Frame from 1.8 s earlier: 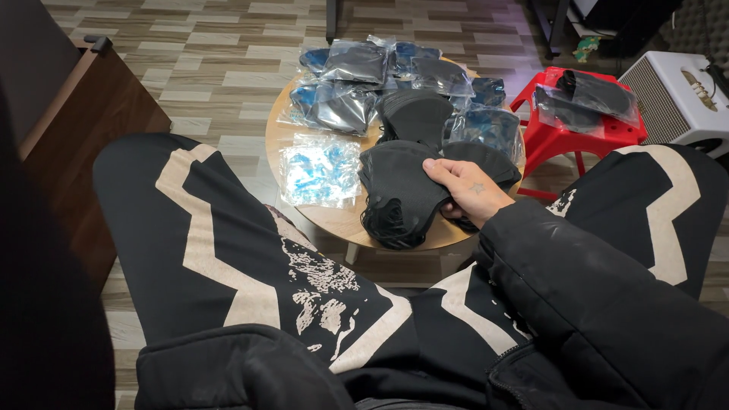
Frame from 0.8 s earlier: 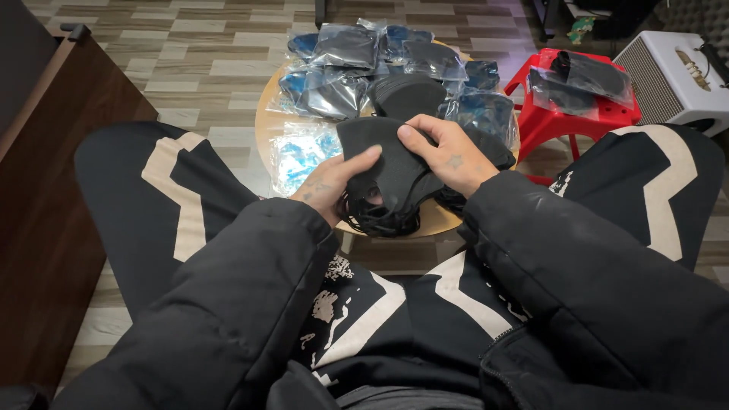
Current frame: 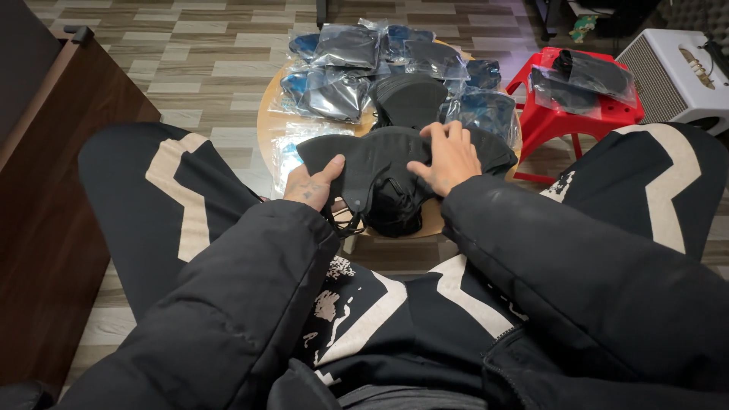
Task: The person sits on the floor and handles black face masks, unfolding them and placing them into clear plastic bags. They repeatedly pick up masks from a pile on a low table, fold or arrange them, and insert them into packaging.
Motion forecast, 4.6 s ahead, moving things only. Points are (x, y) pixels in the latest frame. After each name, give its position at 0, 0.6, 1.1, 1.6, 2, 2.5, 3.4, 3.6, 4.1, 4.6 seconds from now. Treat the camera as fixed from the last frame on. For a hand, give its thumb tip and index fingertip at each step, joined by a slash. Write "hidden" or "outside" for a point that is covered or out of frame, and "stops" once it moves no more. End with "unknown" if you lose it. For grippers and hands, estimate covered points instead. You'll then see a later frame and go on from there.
stack of black face masks: (345, 177) (348, 173) (343, 159) (374, 178) (382, 183) (385, 177) (352, 173) (353, 174) (352, 173) (369, 176)
black face mask: (399, 154) (401, 156) (388, 183) (384, 174) hidden hidden hidden hidden hidden hidden
black face mask: hidden hidden hidden hidden hidden hidden (397, 151) (397, 151) (409, 129) (378, 179)
left hand: (344, 159)/(327, 169) (347, 155)/(334, 162) (356, 144)/(344, 155) (367, 131)/(367, 158) (367, 140)/(372, 159) (338, 125)/(363, 122) (345, 156)/(336, 167) (342, 157)/(332, 168) (345, 154)/(339, 165) (368, 156)/(361, 152)
right hand: (412, 169)/(427, 140) (424, 141)/(432, 131) (411, 159)/(404, 154) (408, 160)/(416, 157) (401, 153)/(401, 163) (403, 150)/(398, 168) (405, 168)/(419, 135) (407, 171)/(420, 134) (440, 118)/(438, 114) (407, 160)/(408, 152)

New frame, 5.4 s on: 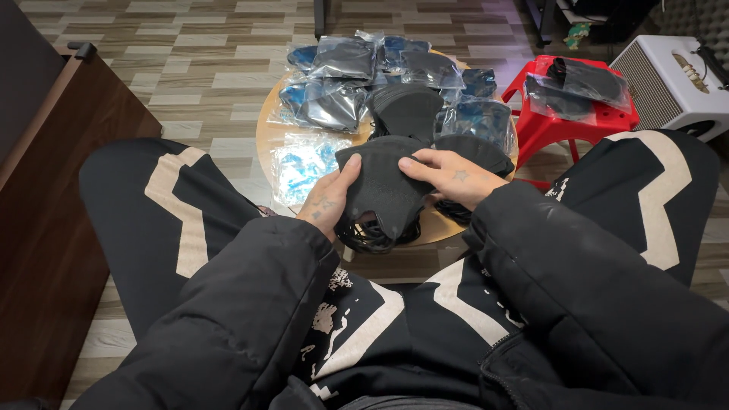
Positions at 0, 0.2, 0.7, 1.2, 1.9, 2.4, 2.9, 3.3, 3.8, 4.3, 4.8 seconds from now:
stack of black face masks: (382, 191) (383, 187) (382, 183) (348, 182) (343, 182) (347, 183) (345, 182) (347, 174) (378, 187) (383, 190) (385, 185)
black face mask: hidden hidden hidden (395, 160) (395, 160) (395, 157) (408, 150) (381, 185) (383, 185) hidden hidden
left hand: (361, 153)/(364, 169) (346, 134)/(363, 148) (339, 132)/(357, 133) (336, 167)/(327, 178) (332, 167)/(326, 176) (325, 171)/(316, 181) (337, 167)/(327, 177) (353, 165)/(348, 164) (351, 136)/(361, 159) (368, 149)/(370, 162) (344, 136)/(363, 129)
right hand: (393, 162)/(396, 171) (401, 156)/(402, 172) (398, 149)/(397, 165) (414, 167)/(420, 158) (408, 178)/(422, 148) (418, 159)/(429, 143) (442, 131)/(439, 118) (409, 161)/(403, 159) (408, 165)/(408, 179) (400, 158)/(401, 172) (399, 152)/(398, 174)

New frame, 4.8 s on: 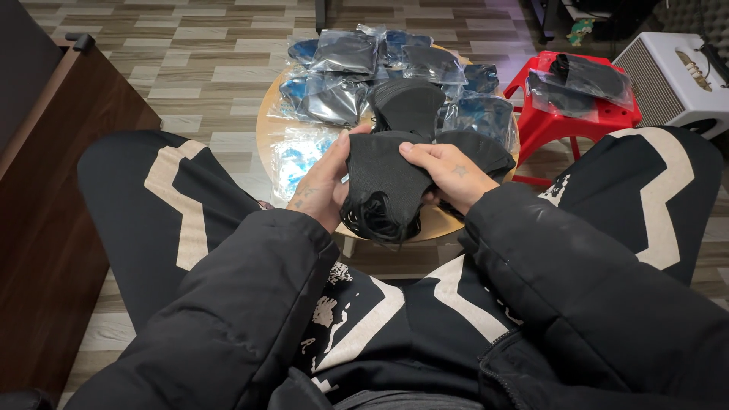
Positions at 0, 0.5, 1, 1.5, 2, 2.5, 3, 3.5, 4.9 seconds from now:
stack of black face masks: (385, 182) (387, 172) (432, 149) (438, 151) (436, 152) (419, 156) (433, 154) (417, 149) (336, 82)
left hand: (344, 133)/(364, 125) (375, 162)/(366, 163) (321, 146)/(313, 151) (331, 189)/(318, 187) (308, 187)/(288, 181) (302, 185)/(285, 183) (280, 176)/(276, 168) (283, 144)/(278, 149) (311, 202)/(301, 204)
right hand: (399, 149)/(398, 171) (410, 136)/(412, 148) (443, 136)/(444, 140) (446, 140)/(448, 144) (444, 141)/(447, 145) (428, 148)/(431, 149) (440, 142)/(441, 145) (425, 140)/(423, 147) (353, 70)/(358, 81)

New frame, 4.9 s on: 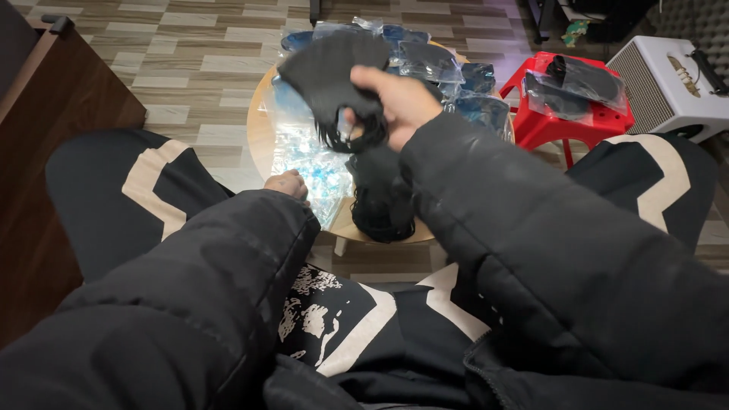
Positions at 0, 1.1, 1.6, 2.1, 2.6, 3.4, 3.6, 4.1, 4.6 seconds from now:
stack of black face masks: (333, 82) (394, 195) (466, 89) (469, 92) (445, 115) (421, 166) (409, 181) (412, 167) (384, 134)
clear plastic bag: (308, 159) (355, 126) (386, 153) (389, 146) (393, 157) (406, 173) (409, 180) (409, 170) (384, 133)
left hand: (303, 200)/(293, 202) (341, 112)/(339, 115) (375, 138)/(360, 138) (384, 145)/(370, 139) (400, 147)/(391, 145) (411, 151)/(410, 143) (421, 155)/(413, 133) (390, 151)/(369, 130) (365, 115)/(348, 100)
right hand: (351, 70)/(356, 81) (397, 188)/(397, 183) (483, 79)/(473, 67) (482, 80)/(468, 68) (451, 107)/(439, 113) (428, 150)/(427, 153) (409, 161)/(410, 167) (424, 164)/(413, 155) (457, 117)/(445, 126)

